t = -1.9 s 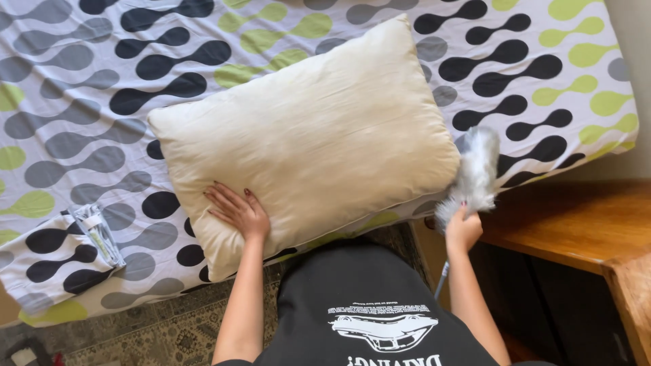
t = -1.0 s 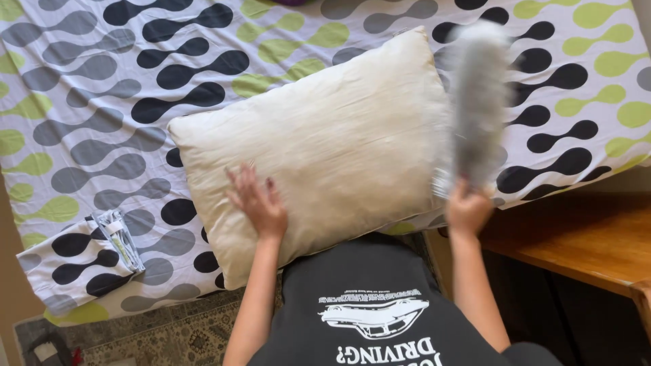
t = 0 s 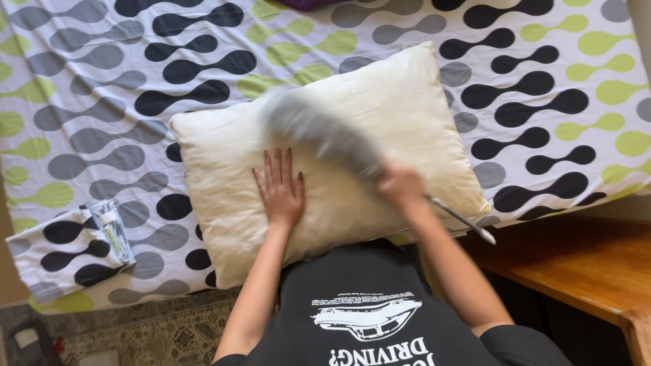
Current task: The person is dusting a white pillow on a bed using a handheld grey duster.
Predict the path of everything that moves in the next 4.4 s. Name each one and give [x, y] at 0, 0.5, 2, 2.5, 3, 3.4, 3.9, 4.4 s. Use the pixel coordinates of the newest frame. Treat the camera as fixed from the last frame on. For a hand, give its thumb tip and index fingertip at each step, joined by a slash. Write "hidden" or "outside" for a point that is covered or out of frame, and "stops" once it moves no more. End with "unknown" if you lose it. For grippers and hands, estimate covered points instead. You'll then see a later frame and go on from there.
grey fluffy duster: [331, 140] [395, 115] [504, 216] [268, 233] [261, 227] [296, 174] [239, 262] [223, 278]
left hand: [299, 180]/[289, 169] [294, 166]/[281, 143] [244, 194]/[215, 174] [209, 228]/[185, 212] [175, 237]/[191, 227] [165, 246]/[172, 237] [150, 255]/[152, 256] [154, 250]/[160, 245]
right hand: [388, 171]/[384, 168] [386, 172]/[392, 164] [474, 244]/[475, 243] [325, 275]/[318, 255] [315, 272]/[302, 259] [351, 235]/[345, 217] [299, 269]/[283, 258] [273, 288]/[269, 283]

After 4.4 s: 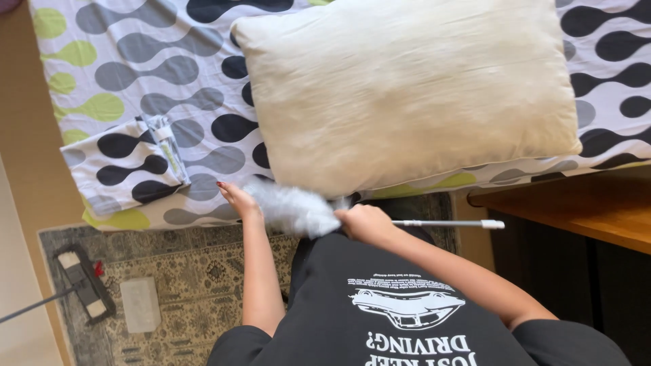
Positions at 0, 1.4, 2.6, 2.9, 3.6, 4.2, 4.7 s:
white pillow: [407, 89] [412, 85] [410, 102] [417, 72] [437, 18] outside outside
grey fluffy duster: [297, 211] [607, 127] [598, 2] outside outside outside outside
left hand: [219, 183]/[220, 181] [272, 152]/[273, 155] [280, 83]/[281, 113] [266, 64]/[267, 70] [232, 36]/[242, 32] [227, 37]/[239, 34] [231, 36]/[244, 38]
right hand: [349, 226]/[343, 221] [594, 161]/[595, 164] [561, 57]/[573, 54] [604, 35]/[624, 17] outside [373, 84]/[372, 42] [648, 45]/outside

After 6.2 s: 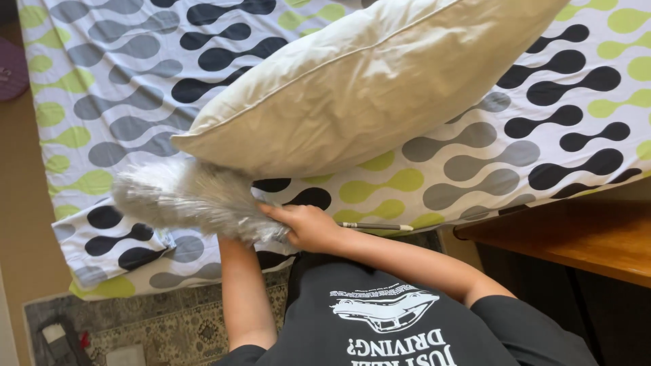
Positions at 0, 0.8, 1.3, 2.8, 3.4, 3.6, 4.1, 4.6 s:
white pillow: [371, 81] [396, 77] [400, 78] [381, 100] [391, 113] [397, 131] [380, 191] [372, 186]
grey fluffy duster: [203, 200] [278, 138] [253, 174] [468, 96] [637, 142] [647, 136] [555, 184] [538, 148]
left hand: [195, 159]/[208, 139] [202, 114]/[215, 115] [191, 133]/[207, 120] [202, 150]/[227, 153] [202, 182]/[224, 185] [171, 219]/[214, 191] [274, 209]/[264, 213] [266, 204]/[266, 226]
right hand: [297, 229]/[265, 204] [331, 224]/[324, 196] [343, 231]/[329, 208] [450, 181]/[454, 170] [605, 170]/[612, 165] [650, 173]/[639, 167] [541, 186]/[547, 200] [521, 201]/[527, 198]

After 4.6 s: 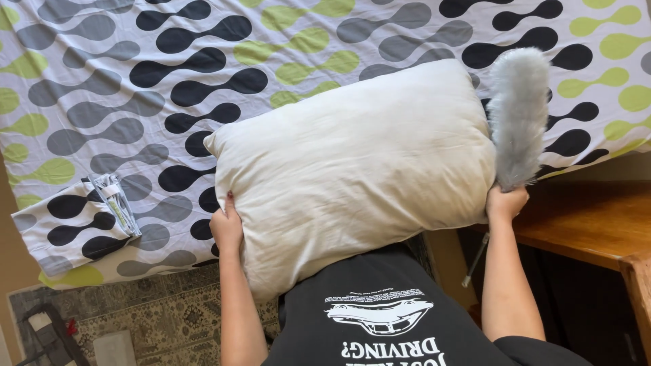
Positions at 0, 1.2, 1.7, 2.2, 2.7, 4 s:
white pillow: [351, 171] [317, 101] stops
grey fluffy duster: [518, 124] [350, 132] [375, 126] [501, 157] [251, 155] [491, 104]
left hand: [234, 193]/[238, 215] [243, 168]/[203, 170] [242, 169]/[203, 172] [239, 171]/[200, 174] [233, 182]/[203, 182] [336, 75]/[344, 59]
right hand: [500, 180]/[507, 178] [386, 191]/[387, 180] [389, 189]/[397, 175] [483, 170]/[487, 179] [333, 183]/[326, 157] [477, 132]/[475, 133]

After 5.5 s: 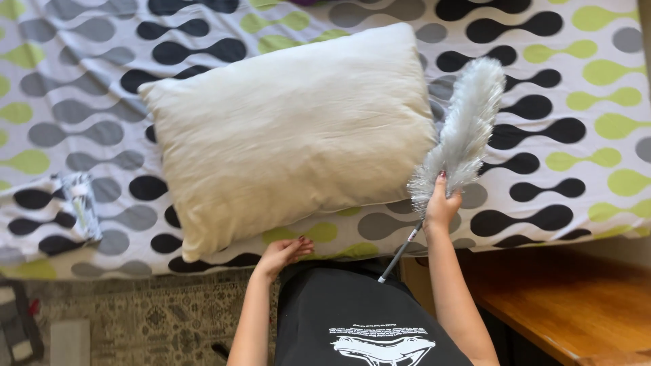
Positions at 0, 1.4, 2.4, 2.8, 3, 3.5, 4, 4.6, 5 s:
grey fluffy duster: [460, 137] [213, 238] [261, 186] [245, 164] [336, 102] [195, 204] [417, 67] [302, 54] [205, 95]
left hand: [298, 240]/[308, 241] [166, 253]/[139, 264] [136, 258]/[143, 241] [139, 248]/[148, 233] [143, 243]/[152, 228] [145, 226]/[148, 219] [245, 163]/[205, 142] [253, 181]/[217, 160] [251, 180]/[215, 160]
right hand: [443, 174]/[445, 170] [279, 246]/[264, 234] [314, 231]/[307, 221] [305, 212]/[303, 198] [333, 143]/[341, 134] [242, 219]/[248, 213] [410, 99]/[437, 82] [297, 109]/[298, 98] [255, 147]/[254, 138]

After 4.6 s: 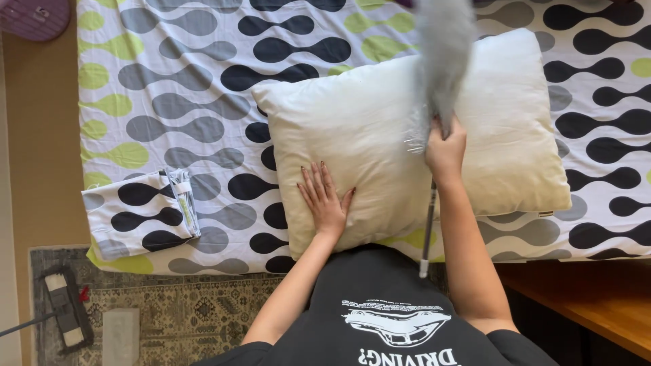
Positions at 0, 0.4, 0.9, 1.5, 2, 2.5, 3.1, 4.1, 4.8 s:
grey fluffy duster: [441, 66] [334, 101] [348, 106] [376, 132] [420, 122] [332, 188] [500, 122] [515, 86] [598, 89]
left hand: [354, 188]/[322, 166] [351, 187]/[319, 166] [345, 183]/[317, 161] [340, 183]/[318, 161] [337, 195]/[324, 170] [298, 199]/[284, 188] [293, 178]/[279, 163] [380, 140]/[363, 118] [379, 136]/[363, 117]
right hand: [426, 121]/[424, 109] [382, 157]/[376, 147] [383, 168]/[377, 152] [382, 187]/[381, 167] [423, 171]/[423, 162] [398, 226]/[382, 200] [499, 203]/[507, 184] [547, 145]/[547, 132] [590, 123]/[597, 118]

